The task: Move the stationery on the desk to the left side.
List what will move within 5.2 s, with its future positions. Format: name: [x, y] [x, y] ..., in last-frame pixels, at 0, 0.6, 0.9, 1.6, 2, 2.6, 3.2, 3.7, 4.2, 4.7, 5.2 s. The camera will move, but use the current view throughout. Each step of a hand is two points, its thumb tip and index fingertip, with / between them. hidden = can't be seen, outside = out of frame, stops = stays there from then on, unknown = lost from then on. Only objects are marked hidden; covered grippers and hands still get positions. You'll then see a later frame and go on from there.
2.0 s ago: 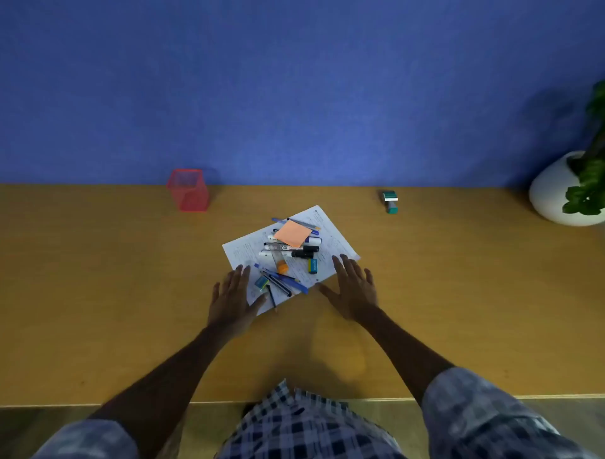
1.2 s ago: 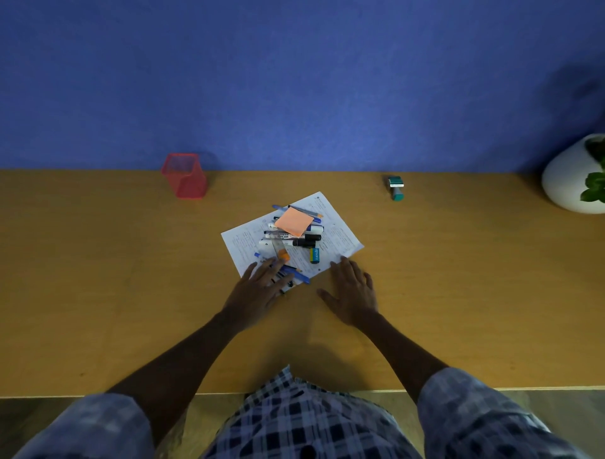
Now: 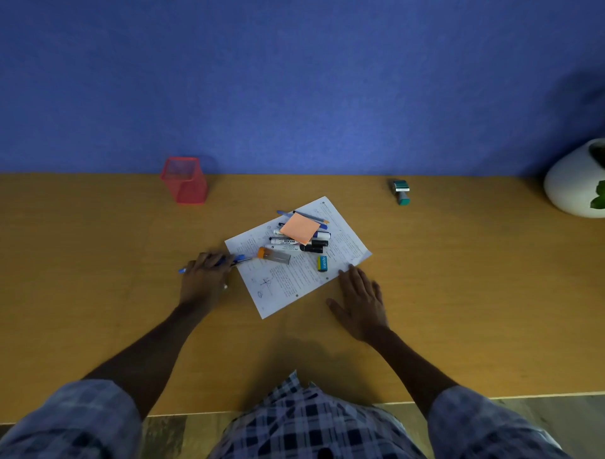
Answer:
orange sticky note pad: [300, 228] [300, 228] [300, 228] [300, 228] [304, 223] [263, 226] [201, 242] [194, 243] stops
clear lead case with orange cap: [274, 256] [274, 256] [274, 256] [274, 256] [274, 256] [242, 256] hidden hidden hidden hidden [197, 277]
blue pen and black pencil bunch: [219, 263] [185, 247] [175, 242] stops
blue-capped ballpoint pen: hidden hidden hidden hidden hidden [298, 194] [246, 193] [238, 193] stops
left hand: [219, 283]/[227, 262] [188, 271]/[191, 245] [214, 250]/[213, 235] [308, 268]/[312, 233] [317, 256]/[324, 235] [285, 242]/[286, 227] [231, 242]/[225, 231] [227, 237]/[221, 223] [227, 239]/[233, 214] [221, 243]/[215, 236] [322, 271]/[326, 255]

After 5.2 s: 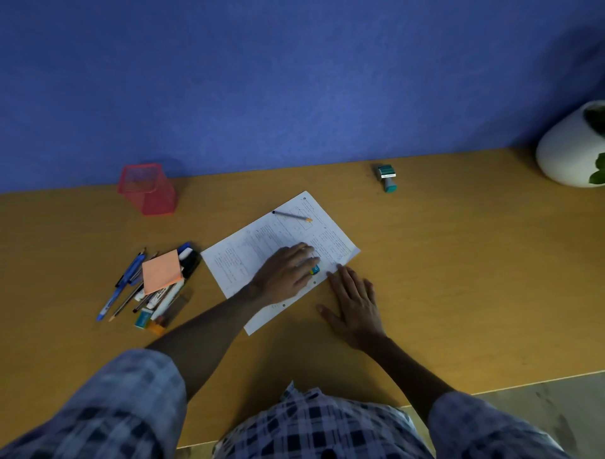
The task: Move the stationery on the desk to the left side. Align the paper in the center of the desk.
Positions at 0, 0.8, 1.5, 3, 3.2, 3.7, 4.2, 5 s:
printed paper sheet: [280, 259] [280, 259] [280, 259] [286, 267] [288, 267] [288, 257] stops
teal and yellow eraser: [314, 270] [309, 234] hidden [182, 272] stops
thin pen with orange tip: [292, 216] [289, 216] hidden [174, 276] stops
left hand: [310, 276]/[313, 258] [308, 236]/[314, 222] [240, 253]/[236, 241] [235, 284]/[231, 272] [242, 297]/[236, 284] [263, 312]/[251, 294] [261, 290]/[251, 271] [256, 254]/[244, 232]
right hand: [321, 304]/[332, 271] [321, 302]/[333, 270] [319, 303]/[332, 271] [310, 279]/[330, 259] [307, 285]/[331, 248] [320, 265]/[321, 239] [324, 259]/[324, 235] [321, 258]/[324, 236]

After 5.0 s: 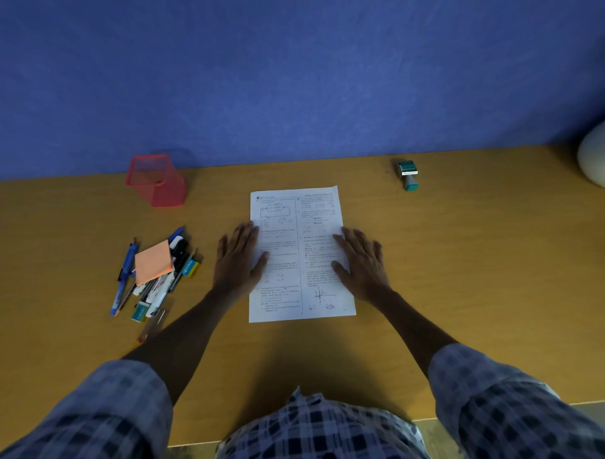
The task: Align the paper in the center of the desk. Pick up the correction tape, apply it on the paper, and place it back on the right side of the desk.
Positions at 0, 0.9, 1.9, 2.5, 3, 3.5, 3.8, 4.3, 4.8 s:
teal and grey stamp: [408, 175] [407, 171] [425, 160] [447, 156] [360, 262] [335, 305] [334, 308] [327, 314] [326, 313]
right hand: [333, 260]/[337, 236] [409, 178]/[419, 181] [425, 168]/[422, 172] [430, 164]/[418, 158] [374, 255]/[368, 260] [336, 301]/[342, 304] [329, 307]/[336, 308] [331, 313]/[334, 320] [331, 311]/[334, 319]

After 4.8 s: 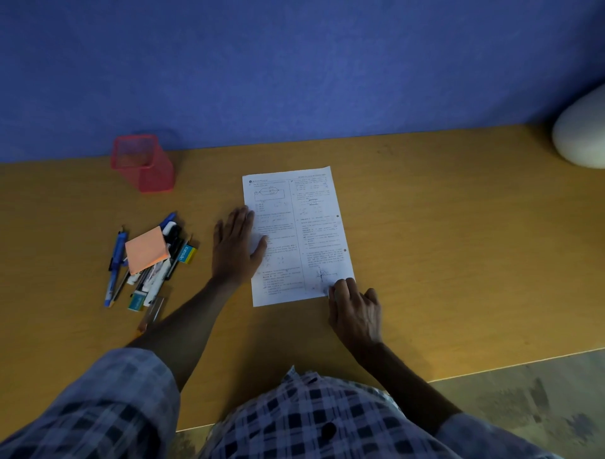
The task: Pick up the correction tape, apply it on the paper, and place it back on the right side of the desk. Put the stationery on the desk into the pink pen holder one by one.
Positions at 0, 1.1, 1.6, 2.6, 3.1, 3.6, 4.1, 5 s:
teal and grey stamp: [332, 291] [405, 222] [414, 200] [404, 157] [396, 153] stops
left hand: [263, 237]/[250, 213] [264, 237]/[250, 213] [265, 237]/[252, 213] [265, 235]/[251, 212] [265, 235]/[251, 212] [265, 236]/[252, 212] [259, 232]/[239, 207] [160, 254]/[145, 246]
right hand: [335, 288]/[339, 296] [406, 218]/[413, 232] [432, 192]/[421, 196] [401, 163]/[409, 161] [398, 161]/[403, 154] [392, 164]/[409, 151] [376, 180]/[373, 178] [255, 227]/[253, 221]

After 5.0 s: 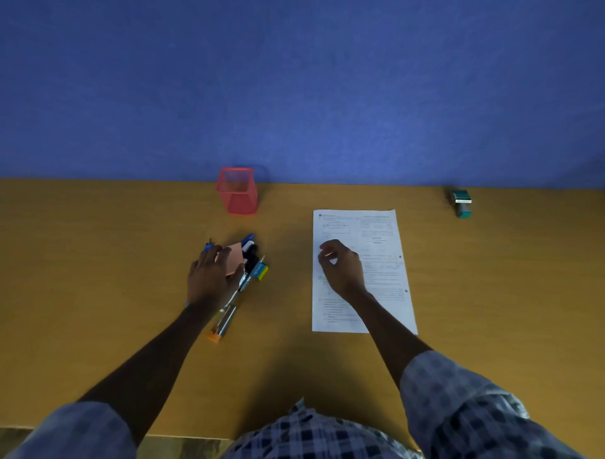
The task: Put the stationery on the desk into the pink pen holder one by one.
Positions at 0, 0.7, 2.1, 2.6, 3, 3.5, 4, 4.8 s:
orange sticky note pad: [231, 258] [224, 244] [233, 169] [232, 173] [231, 177] stops
blue-capped ballpoint pen: [246, 240] [246, 240] [246, 240] [246, 240] [246, 240] [244, 242] [234, 225] [208, 173]
white marker with blue cap: hidden [227, 257] [227, 257] [227, 257] [227, 257] [227, 257] [224, 259] [232, 198]
left hand: [240, 267]/[226, 258] [222, 248]/[223, 242] [231, 186]/[226, 175] [230, 188]/[226, 174] [228, 187]/[215, 176] [245, 234]/[238, 241] [238, 223]/[233, 231] [203, 157]/[198, 143]
right hand: [322, 255]/[321, 250] [247, 255]/[251, 240] [234, 170]/[241, 166] [230, 174]/[235, 174] [231, 163]/[240, 169] [245, 235]/[258, 235] [245, 231]/[253, 232] [251, 178]/[254, 176]

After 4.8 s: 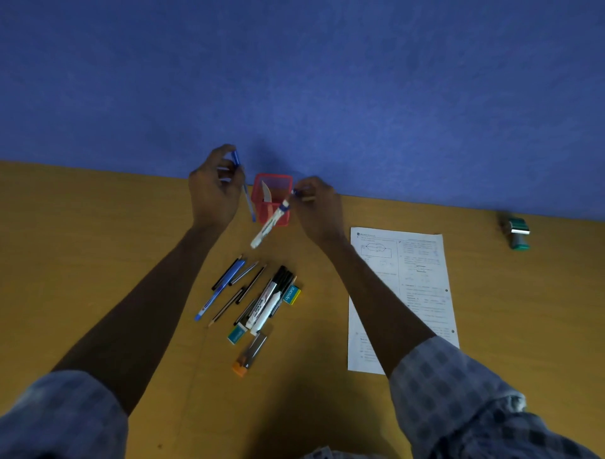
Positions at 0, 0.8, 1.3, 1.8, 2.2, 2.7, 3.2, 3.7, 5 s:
blue pen and black pencil bunch: [221, 286] [221, 286] [221, 286] [221, 286] [221, 286] [221, 286] [221, 286] [227, 276] [232, 206]
blue-capped ballpoint pen: [244, 185] [260, 185] [260, 202] [260, 202] [260, 202] [260, 202] [260, 202] hidden hidden
white marker with blue cap: [273, 221] [274, 196] [282, 198] stops
white marker with black cap: [266, 297] [266, 297] [266, 297] [266, 297] [266, 297] [266, 297] [266, 297] [266, 297] [281, 232]
thin black pen: [251, 284] [251, 284] [251, 284] [254, 288] [261, 231] [277, 177] hidden hidden hidden
thin grey pen: [244, 274] [244, 274] [244, 274] [250, 240] [256, 211] [264, 172] hidden hidden hidden
left hand: [241, 166]/[236, 150] [264, 180]/[258, 174] [254, 246]/[245, 240] [254, 263]/[255, 263] [251, 206]/[252, 195] [258, 157]/[256, 149] [241, 188]/[231, 186] [238, 272]/[233, 265] [230, 202]/[237, 193]
right hand: [292, 194]/[295, 191] [278, 182]/[282, 185] [275, 247]/[277, 248] [263, 253]/[270, 257] [271, 207]/[277, 209] [288, 167]/[288, 167] [282, 203]/[286, 191] [285, 251]/[296, 245] [288, 209]/[295, 198]

